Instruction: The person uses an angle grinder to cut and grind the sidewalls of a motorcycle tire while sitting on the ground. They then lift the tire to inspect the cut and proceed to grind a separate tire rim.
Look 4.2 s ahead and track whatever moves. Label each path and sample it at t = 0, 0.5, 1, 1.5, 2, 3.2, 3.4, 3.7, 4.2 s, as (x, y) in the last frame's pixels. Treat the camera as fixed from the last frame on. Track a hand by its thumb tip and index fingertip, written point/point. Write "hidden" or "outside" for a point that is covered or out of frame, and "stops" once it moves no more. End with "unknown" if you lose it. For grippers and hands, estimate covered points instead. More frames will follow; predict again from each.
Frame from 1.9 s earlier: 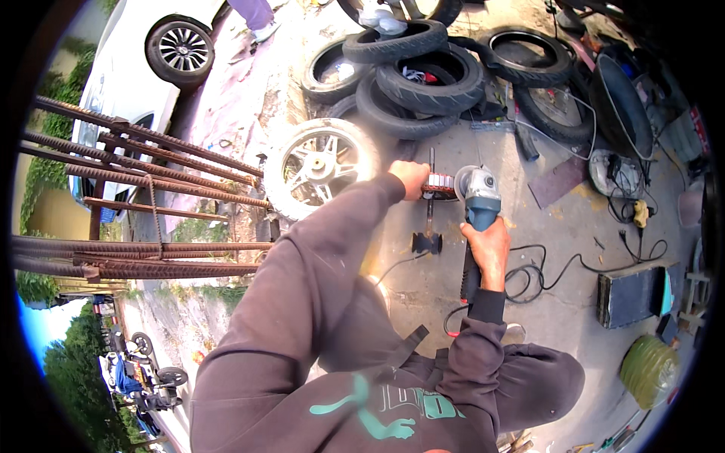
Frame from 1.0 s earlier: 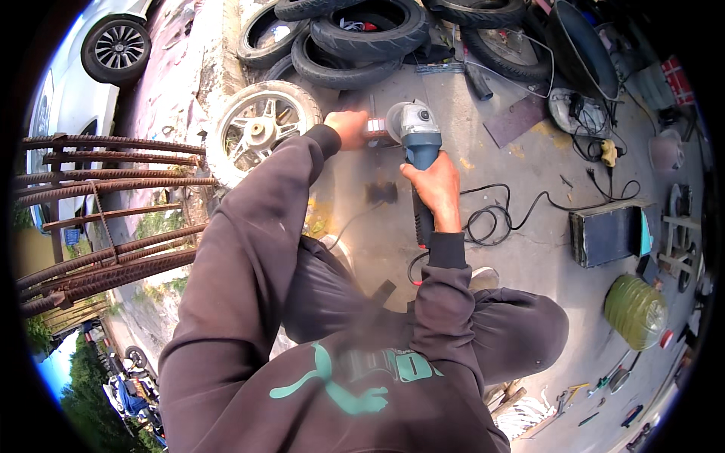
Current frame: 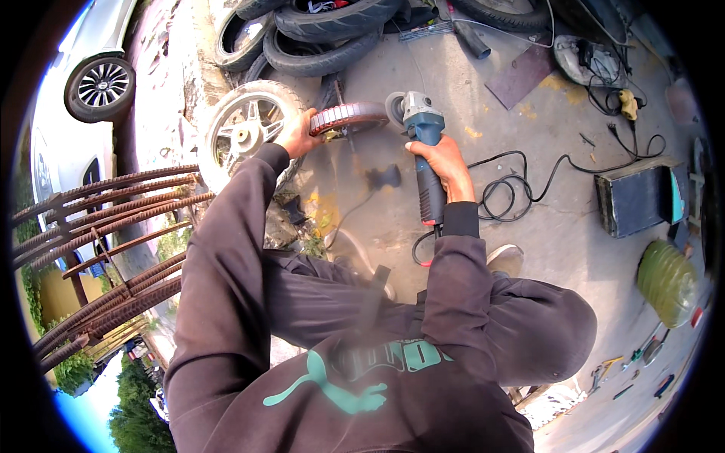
blue angle grinder: (425, 135) (418, 131) (410, 127) (415, 127) (391, 125) (479, 141) (490, 149) (471, 145) (436, 135)
round hub motor stator with axle: (348, 119) (347, 117) (347, 117) (349, 117) (353, 115) (381, 111) (395, 111) (381, 113) (362, 118)
left hand: (324, 138)/(318, 121) (323, 137)/(320, 120) (325, 137)/(321, 119) (327, 129)/(326, 117) (335, 127)/(335, 110) (355, 133)/(351, 104) (367, 126)/(366, 101) (352, 132)/(351, 110) (336, 137)/(331, 114)
right hand: (409, 145)/(417, 143) (401, 143)/(410, 139) (397, 144)/(418, 135) (399, 145)/(415, 136) (381, 148)/(411, 130) (460, 148)/(468, 147) (471, 156)/(479, 156) (451, 152)/(462, 151) (419, 144)/(427, 144)

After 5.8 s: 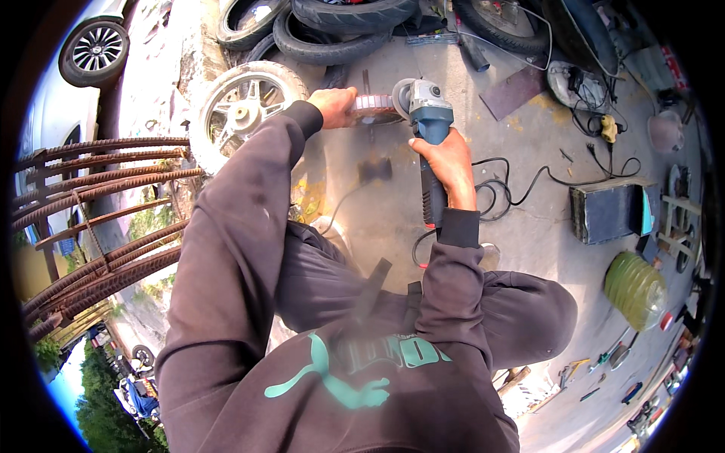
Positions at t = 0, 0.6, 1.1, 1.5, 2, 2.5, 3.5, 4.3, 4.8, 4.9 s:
round hub motor stator with axle: (373, 109) (377, 110) (380, 107) stops
left hand: (352, 123)/(348, 102) (354, 123)/(350, 101) (366, 118)/(360, 98) (372, 115)/(368, 98) stops
right hand: (413, 143)/(431, 139) (417, 144)/(431, 141) (415, 143)/(436, 135) (421, 142)/(443, 136) stops

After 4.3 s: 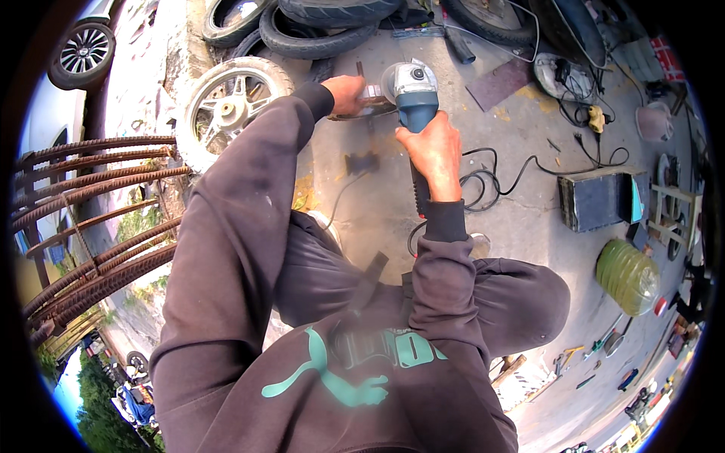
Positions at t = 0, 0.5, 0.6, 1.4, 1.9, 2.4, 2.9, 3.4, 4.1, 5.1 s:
blue angle grinder: (417, 116) (417, 115) (418, 114) (415, 117) (422, 116) (413, 114) (426, 120) (466, 135) (437, 127) (425, 127)
round hub motor stator with axle: (370, 99) (372, 99) (372, 98) (370, 99) (369, 100) (366, 100) (361, 103) (376, 100) (350, 104) (360, 104)
right hand: (403, 129)/(433, 125) (402, 128)/(433, 123) (402, 129)/(433, 124) (403, 131)/(430, 126) (404, 130)/(432, 124) (401, 130)/(427, 122) (409, 129)/(421, 129) (447, 137)/(457, 141) (421, 134)/(428, 134) (407, 136)/(415, 136)

